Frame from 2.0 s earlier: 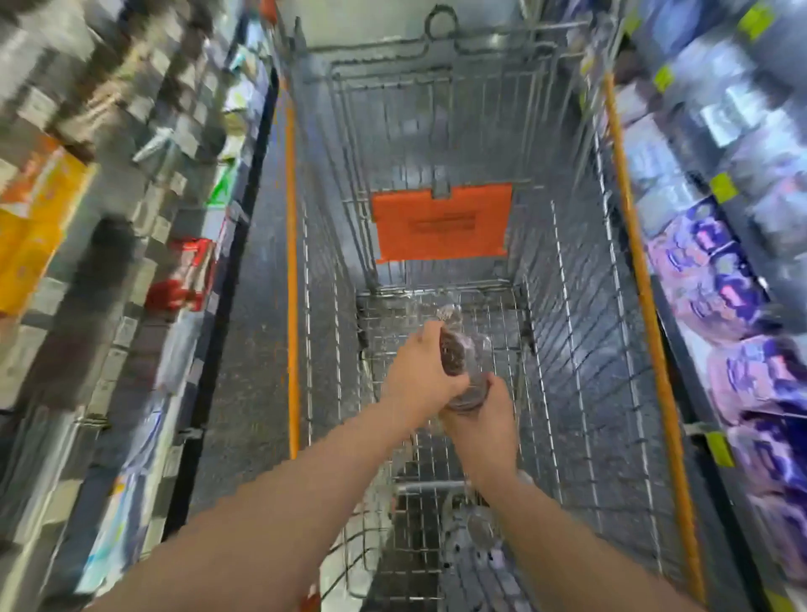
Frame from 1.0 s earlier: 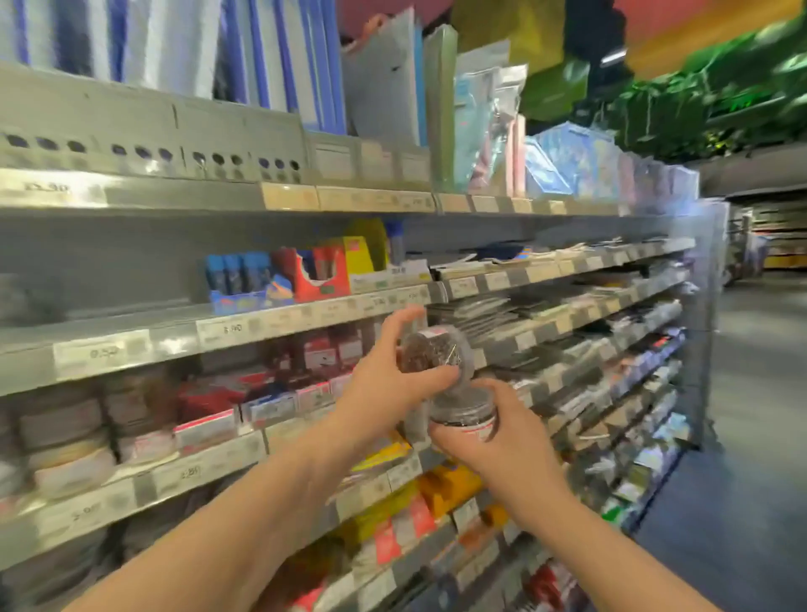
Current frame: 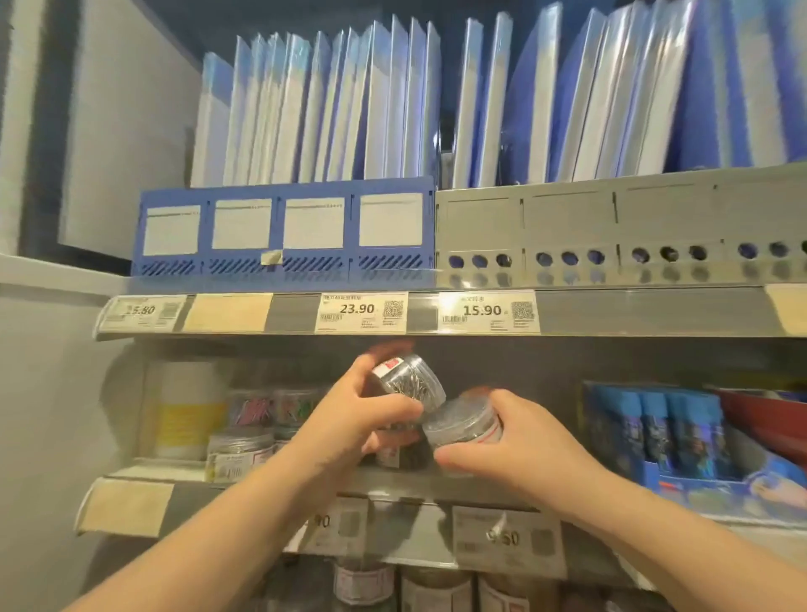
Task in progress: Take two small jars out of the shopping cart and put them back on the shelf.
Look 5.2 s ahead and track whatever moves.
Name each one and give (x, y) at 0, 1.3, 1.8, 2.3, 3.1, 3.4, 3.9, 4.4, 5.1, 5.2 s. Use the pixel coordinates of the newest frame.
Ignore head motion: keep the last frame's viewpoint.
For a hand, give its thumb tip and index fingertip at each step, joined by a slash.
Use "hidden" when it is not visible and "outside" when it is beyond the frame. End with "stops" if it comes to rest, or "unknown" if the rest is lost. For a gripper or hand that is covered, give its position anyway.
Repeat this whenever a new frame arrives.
clear jar of silver paper clips: (462, 425) (479, 444) (484, 439) (467, 431) (458, 429) stops
clear jar of silver paper clips: (409, 384) (473, 398) (478, 417) (469, 434) (471, 445) (469, 444) (486, 391) (455, 400) stops
left hand: (426, 414)/(426, 349) (477, 423)/(459, 373) (481, 442)/(467, 393) (472, 462)/(462, 413) (484, 482)/(460, 408) (490, 482)/(459, 409) (464, 409)/(459, 367) (405, 363)/(421, 357) (407, 365)/(420, 365) (407, 365)/(420, 365)
right hand: (433, 457)/(452, 423) (474, 438)/(471, 419) (469, 430)/(476, 415) (457, 423)/(464, 418) (463, 417)/(456, 399) (461, 441)/(430, 424) (470, 392)/(467, 383) (437, 403)/(441, 399) (443, 421)/(443, 403) (447, 422)/(443, 400)

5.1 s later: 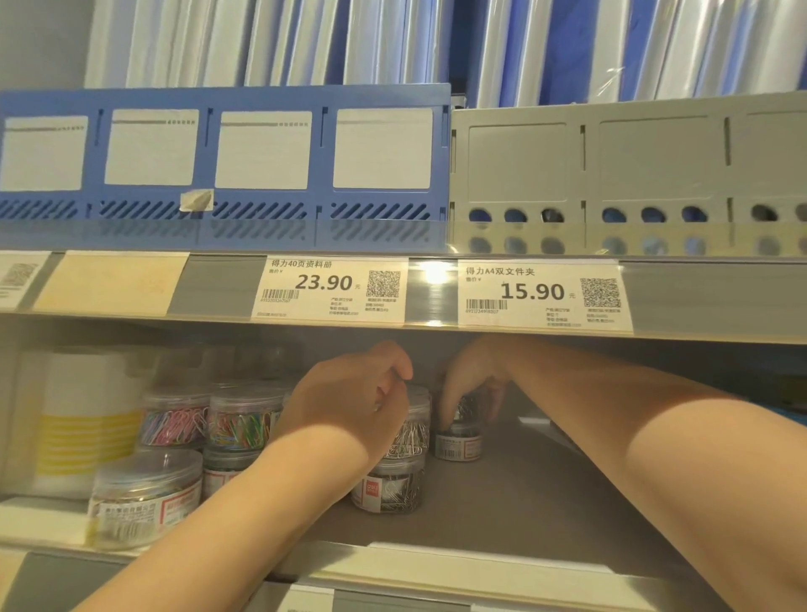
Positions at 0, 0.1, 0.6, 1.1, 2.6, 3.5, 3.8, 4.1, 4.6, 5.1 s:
clear jar of silver paper clips: (463, 410) (463, 411) (460, 410) (461, 410) (456, 411) outside stops
right hand: (440, 432)/(438, 406) (444, 434)/(438, 402) (445, 427)/(435, 390) (446, 427)/(440, 400) (443, 422)/(441, 359) unknown

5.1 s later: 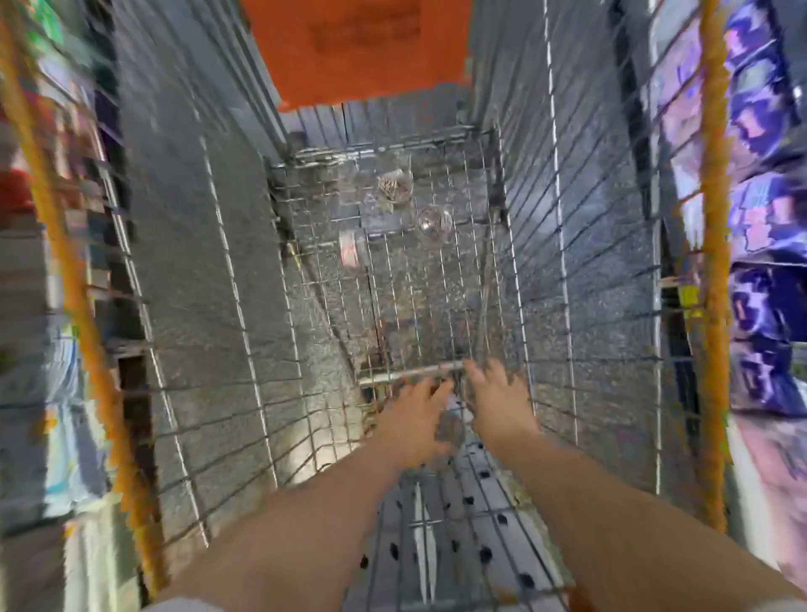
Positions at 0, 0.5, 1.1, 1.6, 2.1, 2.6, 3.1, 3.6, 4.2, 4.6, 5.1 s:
clear jar of silver paper clips: (477, 389) (469, 377) (465, 202) hidden hidden hidden hidden hidden hidden hidden hidden
clear jar of silver paper clips: (449, 427) (443, 404) (277, 297) hidden hidden hidden hidden hidden hidden hidden hidden
left hand: (455, 440)/(449, 375) (446, 424)/(443, 378) (378, 339)/(301, 129) unknown
right hand: (499, 407)/(470, 356) (474, 392)/(477, 354) (363, 313)/(409, 69) unknown

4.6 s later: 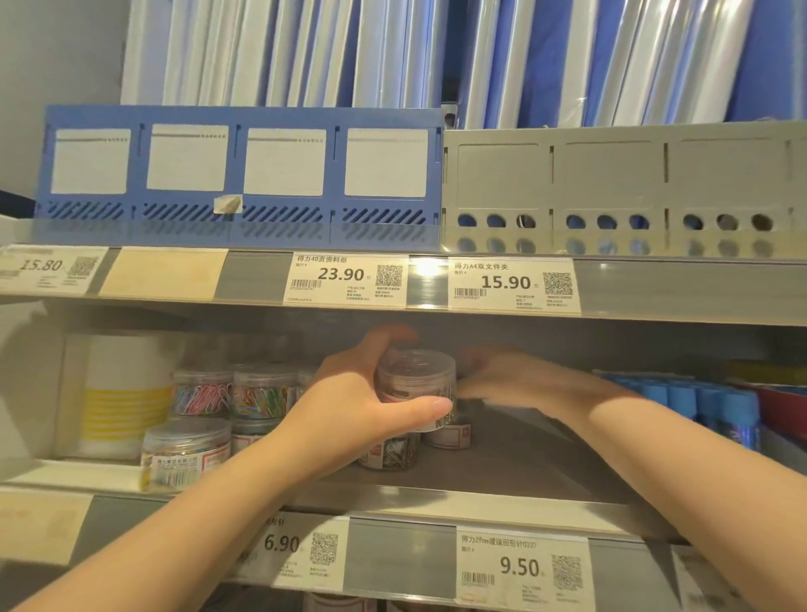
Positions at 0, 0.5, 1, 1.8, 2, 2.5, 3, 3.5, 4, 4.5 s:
clear jar of silver paper clips: (417, 386) (411, 387) (460, 391) (447, 390) (447, 390) (447, 390) (448, 389) (458, 405) stops
left hand: (450, 402)/(429, 333) (455, 416)/(417, 326) (399, 365)/(388, 341) (386, 359)/(393, 362) (385, 360)/(392, 362) (388, 358)/(396, 348) (385, 362)/(394, 364) (450, 399)/(457, 401) unknown
right hand: (439, 391)/(443, 380) (407, 393)/(396, 383) (440, 378)/(465, 356) (434, 408)/(454, 353) (436, 416)/(453, 356) (434, 416)/(455, 359) (434, 413)/(460, 357) (496, 404)/(493, 372) unknown

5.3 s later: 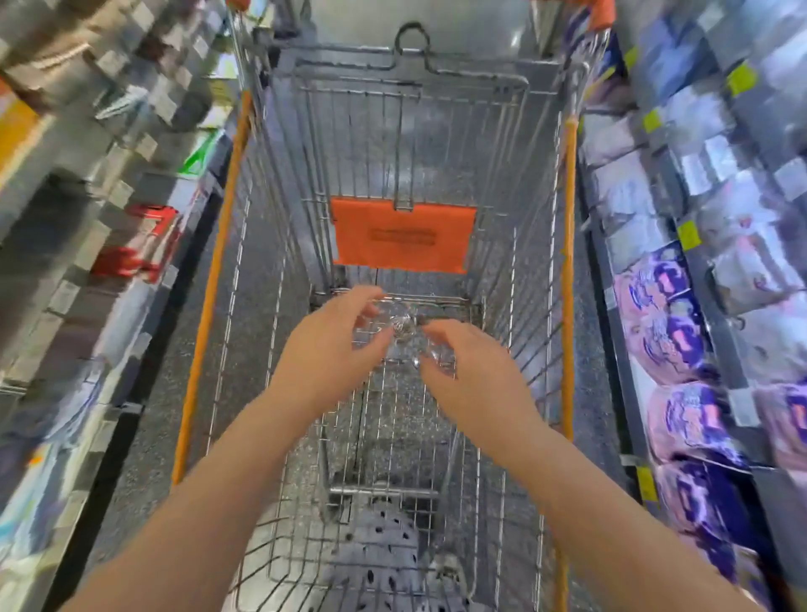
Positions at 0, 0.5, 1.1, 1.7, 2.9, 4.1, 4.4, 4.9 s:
clear jar of silver paper clips: (425, 355) (425, 355) (420, 350) (408, 278) hidden hidden hidden hidden
clear jar of silver paper clips: hidden hidden (365, 356) (356, 280) hidden hidden hidden hidden
left hand: (392, 324)/(387, 284) (378, 355)/(355, 321) (371, 356)/(366, 340) (378, 291)/(358, 258) unknown
right hand: (420, 350)/(416, 313) (402, 357)/(429, 337) (415, 361)/(424, 337) (381, 288)/(416, 250) unknown

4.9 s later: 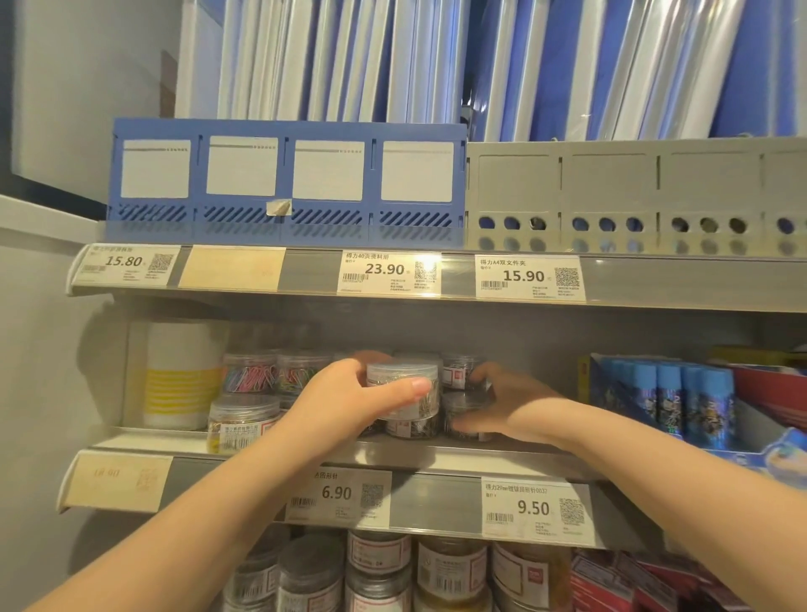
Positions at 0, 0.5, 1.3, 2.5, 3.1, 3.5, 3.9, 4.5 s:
clear jar of silver paper clips: (403, 390) (442, 381) (470, 375) (468, 377) (483, 389) (483, 389) (483, 389) hidden
left hand: (434, 374)/(394, 365) (487, 376)/(453, 362) (405, 369)/(418, 377) (394, 362)/(410, 368) (450, 395)/(475, 402) outside unknown
right hand: (448, 420)/(462, 377) (456, 413)/(445, 335) (449, 395)/(463, 341) (448, 404)/(462, 346) (521, 403)/(518, 347) outside unknown

